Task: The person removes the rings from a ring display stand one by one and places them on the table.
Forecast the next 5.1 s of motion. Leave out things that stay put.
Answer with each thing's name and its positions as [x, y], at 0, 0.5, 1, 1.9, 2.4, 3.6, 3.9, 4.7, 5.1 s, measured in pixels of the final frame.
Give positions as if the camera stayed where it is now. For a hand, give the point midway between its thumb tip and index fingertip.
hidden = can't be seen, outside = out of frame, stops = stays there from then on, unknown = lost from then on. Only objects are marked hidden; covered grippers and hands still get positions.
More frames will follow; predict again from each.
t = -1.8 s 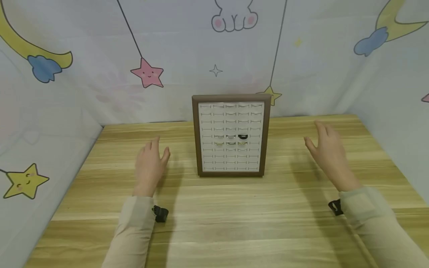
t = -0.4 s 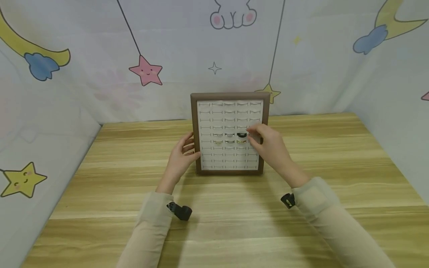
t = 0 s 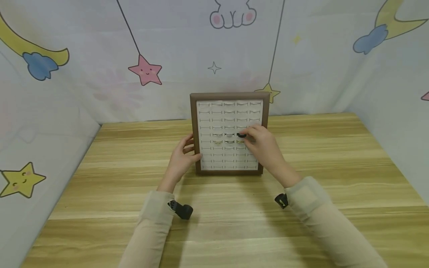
black ring: [241, 136] [241, 135] [242, 135] [245, 132] [264, 118] [286, 142] [285, 145] [288, 149] [288, 149]
right hand: [237, 137] [238, 136] [240, 136] [243, 134] [261, 119] [283, 141] [282, 143] [288, 140] [286, 125]

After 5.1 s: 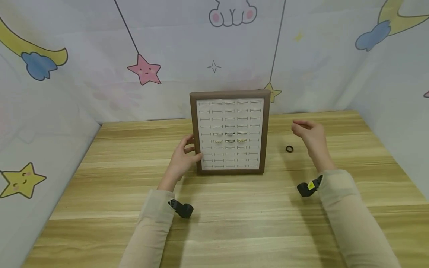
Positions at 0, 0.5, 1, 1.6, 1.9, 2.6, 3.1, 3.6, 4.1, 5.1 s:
gold ring: [242, 141] [242, 141] [242, 141] [240, 141] [240, 141] [247, 133] [266, 123] [287, 124] [297, 135] [300, 147]
right hand: [287, 123] [256, 122] [239, 140] [235, 142] [236, 143] [243, 133] [262, 121] [282, 119] [290, 129] [295, 144]

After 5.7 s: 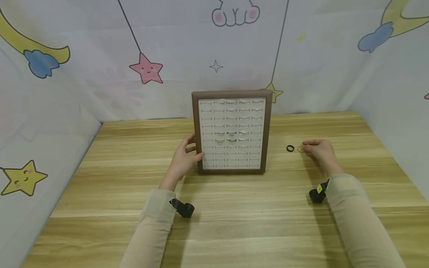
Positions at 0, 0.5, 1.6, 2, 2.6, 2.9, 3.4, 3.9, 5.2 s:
silver ring: [231, 135] [231, 135] [231, 135] [231, 135] [230, 134] [230, 134] [230, 134] [230, 134] [259, 117]
right hand: [297, 145] [297, 138] [256, 120] [236, 132] [227, 134] [226, 135] [226, 135] [226, 135] [257, 116]

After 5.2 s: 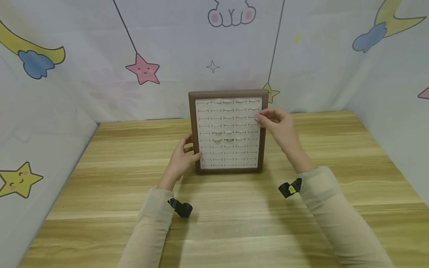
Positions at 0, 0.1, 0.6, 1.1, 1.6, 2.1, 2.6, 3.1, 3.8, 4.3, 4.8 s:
silver ring: [256, 117] [264, 115] [292, 116] [300, 130] [302, 142] [303, 146] stops
right hand: [253, 116] [259, 114] [287, 114] [295, 128] [298, 139] [298, 143] [301, 144] [306, 138] [286, 117] [255, 123] [231, 140]

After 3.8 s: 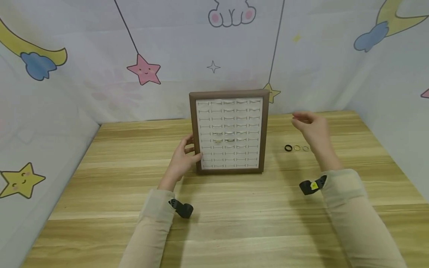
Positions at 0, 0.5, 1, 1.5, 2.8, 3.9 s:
thin bronze ring: [230, 141] [230, 141] [230, 141] [229, 140] [232, 138] [292, 117]
right hand: [287, 117] [256, 123] [232, 140] [227, 142] [230, 138] [288, 114]

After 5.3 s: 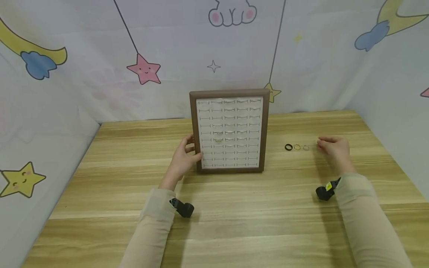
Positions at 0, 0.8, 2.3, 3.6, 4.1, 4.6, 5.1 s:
right hand: [311, 140] [311, 147] [305, 127] [239, 121] [220, 132] [214, 134] [214, 135]

